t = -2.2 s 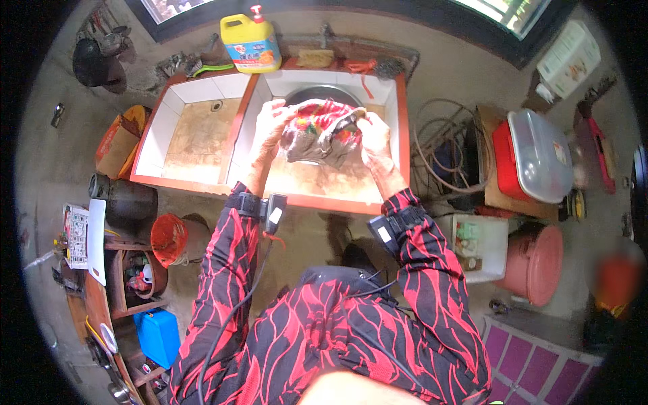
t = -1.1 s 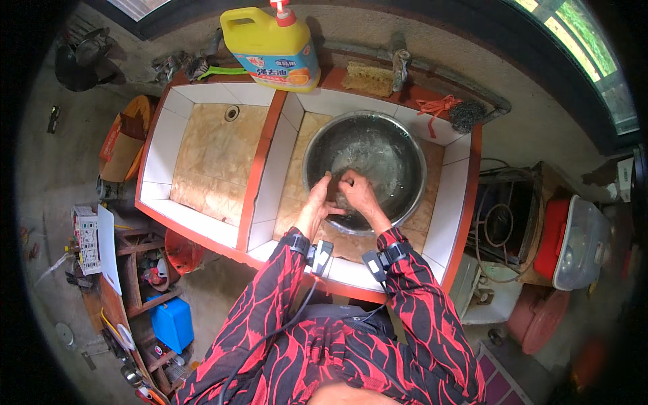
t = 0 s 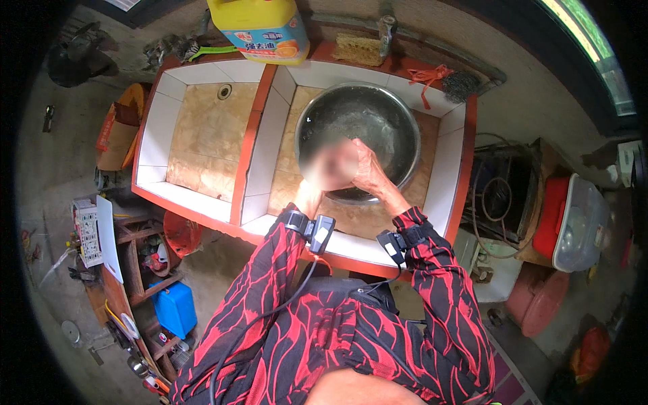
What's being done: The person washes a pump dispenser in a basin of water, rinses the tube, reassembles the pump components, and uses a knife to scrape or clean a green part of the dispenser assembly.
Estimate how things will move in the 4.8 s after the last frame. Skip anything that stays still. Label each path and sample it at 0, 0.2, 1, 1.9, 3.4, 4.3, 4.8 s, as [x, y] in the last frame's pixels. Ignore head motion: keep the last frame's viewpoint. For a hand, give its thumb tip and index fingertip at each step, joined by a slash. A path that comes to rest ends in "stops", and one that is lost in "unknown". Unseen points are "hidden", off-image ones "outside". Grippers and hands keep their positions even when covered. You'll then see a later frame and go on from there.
red and grey patterned cloth: [339, 165] [341, 158] [358, 182] [410, 203] [265, 185] [408, 245] [290, 211]
light green dispenser bottle: [482, 241] [482, 241] [482, 241] [482, 241] [478, 229] [465, 330] [404, 331]
green dispenser pump head: hidden hidden hidden hidden hidden [472, 330] [452, 337]
left hand: [340, 153]/[346, 157] [339, 148]/[349, 149] [376, 200]/[368, 203] [413, 220]/[413, 203] [273, 187]/[262, 172] [415, 260]/[405, 244] [297, 227]/[282, 209]
right hand: [338, 166]/[336, 153] [343, 146]/[344, 126] [347, 158]/[345, 158] [453, 207]/[449, 203] [461, 220]/[466, 223] [466, 328]/[472, 322] [437, 338]/[451, 324]

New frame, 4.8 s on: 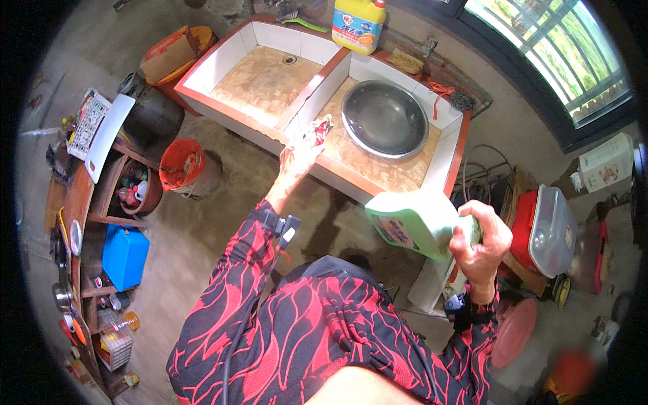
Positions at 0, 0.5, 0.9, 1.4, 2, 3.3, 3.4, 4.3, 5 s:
red and grey patterned cloth: [320, 132] hidden hidden hidden [314, 151] [401, 109] [396, 104] hidden [398, 122]
light green dispenser bottle: [413, 223] [367, 110] [335, 95] [328, 95] [308, 61] [375, 115] [372, 115] [382, 117] [379, 124]
green dispenser pump head: [469, 231] [401, 82] [373, 49] [346, 24] [317, 28] [388, 100] [385, 101] [382, 109] [381, 110]
left hand: [321, 148]/[314, 131] [352, 145]/[364, 98] [331, 105]/[348, 92] [297, 101]/[336, 101] [308, 78]/[310, 68] [376, 133]/[370, 110] [377, 133]/[371, 111] [367, 123]/[382, 102] [384, 125]/[387, 107]
right hand: [452, 228]/[466, 211] [384, 86]/[393, 70] [365, 22]/[382, 37] [345, 5]/[355, 14] [329, 133]/[331, 128] [401, 110]/[404, 106] [397, 105]/[400, 101] [399, 127]/[402, 123] [395, 120]/[398, 118]

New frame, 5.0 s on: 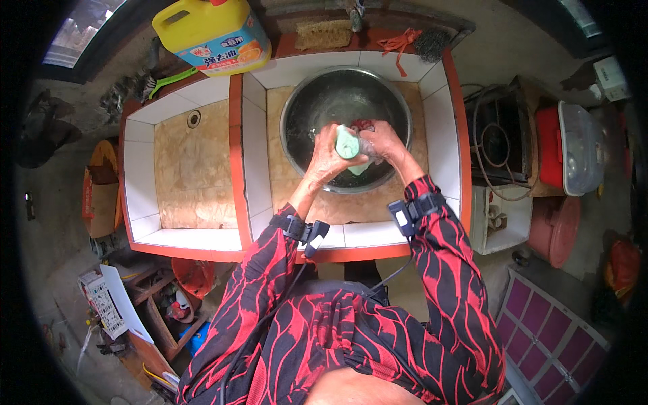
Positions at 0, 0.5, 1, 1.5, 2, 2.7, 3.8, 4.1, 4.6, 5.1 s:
red and grey patterned cloth: [364, 134] [385, 122] [363, 112] [384, 155] [353, 121] [371, 148] hidden hidden hidden [367, 123]
light green dispenser bottle: [354, 162] [362, 154] [360, 157] [345, 136] [345, 150] [358, 164] [369, 129] [365, 135] [358, 145] [361, 144]
green dispenser pump head: [347, 144] [357, 137] [359, 136] [357, 144] [357, 165] [381, 180] [368, 114] [376, 116] [389, 118] [397, 139]
left hand: [362, 161]/[352, 135] [366, 149]/[358, 123] [368, 153]/[364, 119] [359, 156]/[344, 136] [348, 174]/[356, 153] [361, 186]/[354, 163] [375, 147]/[358, 123] [382, 129]/[375, 121] [395, 127]/[384, 114] [401, 143]/[393, 128]
right hand: [362, 135]/[360, 126] [385, 141]/[379, 125] [362, 114]/[368, 111] [376, 148]/[374, 136] [353, 132]/[350, 120] [378, 158]/[366, 143] [360, 115]/[377, 103] [369, 127]/[378, 121] [377, 122]/[393, 105] [397, 150]/[395, 130]

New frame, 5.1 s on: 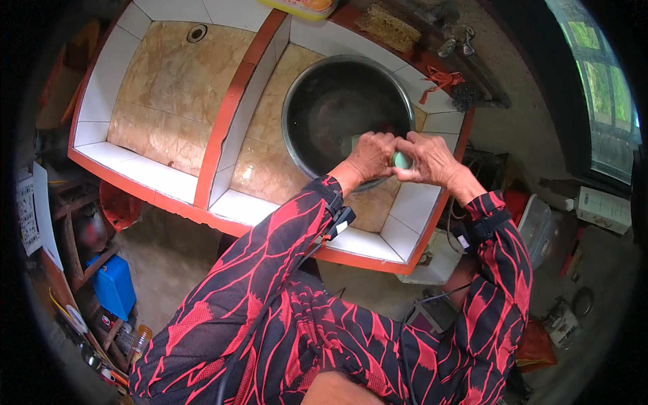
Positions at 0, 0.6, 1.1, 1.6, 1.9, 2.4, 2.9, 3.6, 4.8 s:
light green dispenser bottle: [359, 145] [362, 149] [358, 147] [363, 150] stops
green dispenser pump head: [402, 160] [399, 174] [409, 167] [416, 172] [415, 186] [412, 197] [411, 186] [409, 192] [414, 187]
left hand: [398, 163]/[397, 146] [395, 171]/[400, 157] [401, 164]/[399, 148] [403, 177]/[404, 162] [405, 185]/[405, 175] [403, 194]/[407, 174] [401, 186]/[405, 170] [401, 191]/[405, 176] [397, 191]/[404, 175]
right hand: [398, 170]/[403, 151] [397, 180]/[401, 164] [406, 160]/[424, 162] [420, 175]/[428, 174] [411, 192]/[419, 186] [414, 181]/[411, 188] [415, 177]/[425, 183] [408, 188]/[411, 187] [410, 193]/[426, 180]

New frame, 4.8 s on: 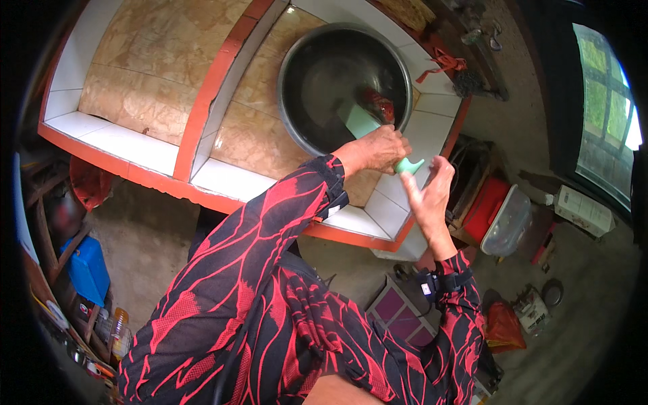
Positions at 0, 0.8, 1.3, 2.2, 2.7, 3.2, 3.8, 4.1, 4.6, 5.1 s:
light green dispenser bottle: [362, 124] [368, 123] [356, 118] [361, 112] [364, 113] [362, 111] [363, 113] [358, 110] [358, 112] [371, 138]
green dispenser pump head: [408, 166] [409, 169] [405, 152] [416, 124] [416, 125] [412, 119] [412, 130] [405, 123] [414, 123] [408, 139]
left hand: [390, 168]/[399, 153] [393, 166]/[399, 152] [391, 159]/[400, 143] [408, 136]/[404, 122] [410, 134]/[402, 119] [409, 133]/[405, 114] [405, 138]/[407, 120] [406, 133]/[403, 116] [408, 132]/[409, 117] [394, 133]/[407, 128]
right hand: [409, 172]/[425, 160] [401, 169]/[407, 167] [401, 141]/[405, 152] [410, 131]/[421, 130] [426, 85]/[413, 102] [431, 81]/[415, 102] [410, 135]/[418, 123] [406, 134]/[414, 113] [410, 122]/[415, 128] [403, 145]/[411, 136]

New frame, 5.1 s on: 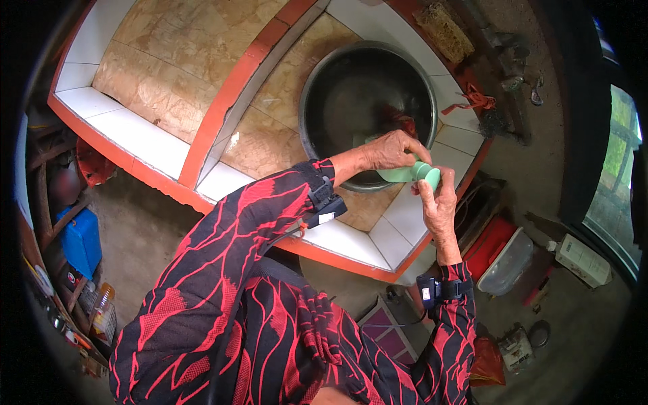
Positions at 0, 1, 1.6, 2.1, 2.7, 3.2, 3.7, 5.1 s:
light green dispenser bottle: [391, 168] [397, 179] [393, 167] [395, 165] [398, 157] [391, 145] [388, 130] [407, 134]
green dispenser pump head: [427, 175] [415, 216] [412, 213] [416, 213] [434, 207] [438, 177] [454, 145] [481, 150]
left hand: [415, 167]/[428, 163] [378, 203]/[414, 167] [374, 202]/[411, 176] [376, 196]/[411, 171] [384, 185]/[416, 156] [405, 181]/[432, 150] [440, 161]/[454, 136] [467, 157]/[469, 131]
right hand: [421, 181]/[431, 172] [406, 212]/[418, 210] [410, 219]/[428, 202] [413, 218]/[421, 211] [427, 217]/[444, 203] [438, 183]/[448, 174] [453, 146]/[462, 148] [467, 157]/[491, 139]

